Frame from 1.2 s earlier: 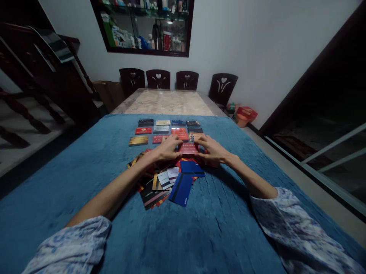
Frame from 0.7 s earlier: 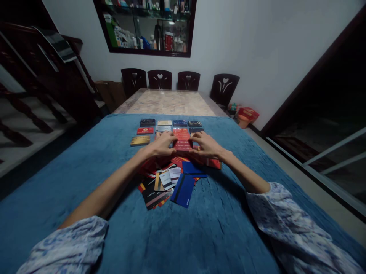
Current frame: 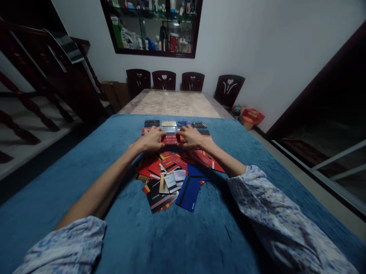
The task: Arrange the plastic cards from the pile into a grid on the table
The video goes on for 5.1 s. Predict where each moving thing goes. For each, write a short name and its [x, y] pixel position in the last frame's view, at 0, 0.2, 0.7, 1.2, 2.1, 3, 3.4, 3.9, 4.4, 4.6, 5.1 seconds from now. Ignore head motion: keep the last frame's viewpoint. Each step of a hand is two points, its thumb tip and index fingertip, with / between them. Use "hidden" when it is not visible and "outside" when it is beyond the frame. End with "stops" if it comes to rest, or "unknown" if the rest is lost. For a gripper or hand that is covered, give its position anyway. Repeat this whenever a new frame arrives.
left hand: [163, 145]/[165, 141] [161, 144]/[164, 140] [160, 144]/[163, 140] [161, 144]/[164, 142] [159, 144]/[162, 142] [159, 144]/[162, 142] [166, 141]/[169, 140] [175, 154]/[179, 153] [174, 164]/[176, 163] stops
right hand: [178, 145]/[179, 141] [176, 144]/[175, 139] [174, 144]/[173, 140] [175, 144]/[174, 142] [176, 144]/[174, 142] [177, 143]/[175, 140] [183, 143]/[180, 140] [186, 157]/[186, 155] [183, 170]/[187, 165] stops

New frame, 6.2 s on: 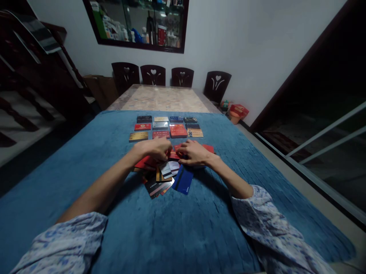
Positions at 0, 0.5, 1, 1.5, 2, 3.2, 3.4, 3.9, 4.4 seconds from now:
red card with white lettering: [174, 155] [175, 152] [175, 149] [173, 146] [176, 144] [172, 145] [171, 147] stops
left hand: [164, 159]/[165, 160] [162, 150]/[163, 156] [160, 150]/[165, 153] [162, 148]/[166, 149] [167, 150]/[168, 150] [163, 149]/[168, 145] [162, 151]/[168, 144] [163, 154]/[167, 144] [164, 154]/[167, 146]
right hand: [179, 162]/[179, 157] [183, 153]/[178, 154] [182, 153]/[180, 152] [181, 148]/[180, 149] [177, 150]/[174, 148] [178, 146]/[173, 142] [179, 149]/[174, 142] [177, 155]/[173, 143] [177, 154]/[179, 149]

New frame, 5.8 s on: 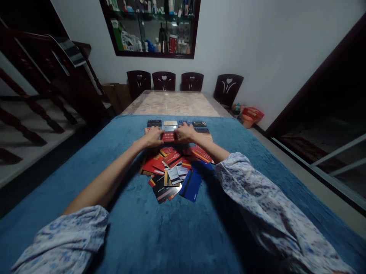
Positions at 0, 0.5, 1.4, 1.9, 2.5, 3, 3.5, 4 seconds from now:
left hand: [162, 143]/[164, 137] [163, 143]/[162, 140] [161, 144]/[162, 143] [161, 145]/[163, 141] [160, 147]/[166, 144] [167, 160]/[170, 162] [172, 159]/[167, 163] [170, 162]/[165, 165]
right hand: [176, 143]/[176, 138] [175, 142]/[175, 138] [179, 140]/[175, 138] [178, 141]/[175, 138] [176, 140]/[170, 139] [179, 154]/[174, 154] [179, 158]/[175, 157] [179, 160]/[176, 158]

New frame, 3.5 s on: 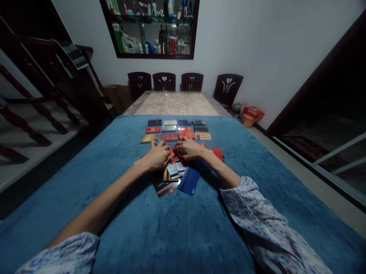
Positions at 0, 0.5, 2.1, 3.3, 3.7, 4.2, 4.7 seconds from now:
red card with white lettering: [173, 155] [172, 155] [169, 150] [169, 144] stops
left hand: [171, 157]/[167, 161] [169, 159]/[165, 162] [160, 151]/[164, 153] [159, 148]/[165, 142] [160, 149]/[166, 143] stops
right hand: [178, 156]/[175, 155] [178, 158]/[175, 156] [179, 148]/[174, 148] [180, 146]/[172, 140] [179, 147]/[171, 142] [177, 149]/[171, 139] [177, 149]/[173, 139]

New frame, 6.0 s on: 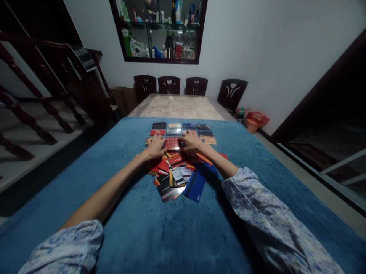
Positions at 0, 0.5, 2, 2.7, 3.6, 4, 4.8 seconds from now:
left hand: [165, 150]/[168, 144] [165, 146]/[168, 141] [165, 145]/[166, 142] [167, 145]/[170, 140] [184, 149]/[188, 146] [201, 158]/[205, 155] [211, 163]/[218, 164]
right hand: [181, 150]/[180, 145] [181, 144]/[180, 142] [182, 142]/[179, 141] [183, 140]/[181, 136] [212, 147]/[211, 149] [225, 156]/[222, 154] [220, 164]/[223, 161]

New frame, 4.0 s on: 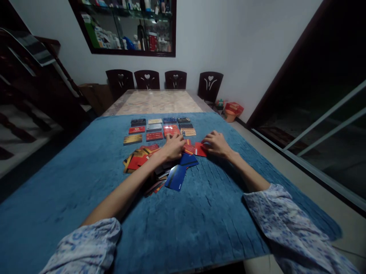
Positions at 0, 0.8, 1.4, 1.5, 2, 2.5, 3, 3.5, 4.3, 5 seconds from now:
red card with gold emblem: [201, 150] [203, 150] [206, 152] [204, 152] [207, 153] [209, 154] [208, 150] [207, 147] [205, 147] [204, 148]
left hand: [181, 151]/[186, 148] [192, 154]/[198, 154] [190, 155]/[203, 150] [191, 155]/[202, 150] [200, 159]/[199, 158] [201, 157]/[200, 160] [198, 148]/[201, 151] [194, 148]/[201, 143] [193, 150]/[198, 145] [196, 153]/[196, 148]
right hand: [204, 145]/[201, 145] [200, 153]/[203, 151] [203, 159]/[202, 151] [206, 160]/[204, 153] [213, 159]/[207, 154] [215, 157]/[211, 156] [215, 148]/[209, 148] [215, 148]/[208, 143] [210, 154]/[205, 144] [210, 155]/[204, 146]

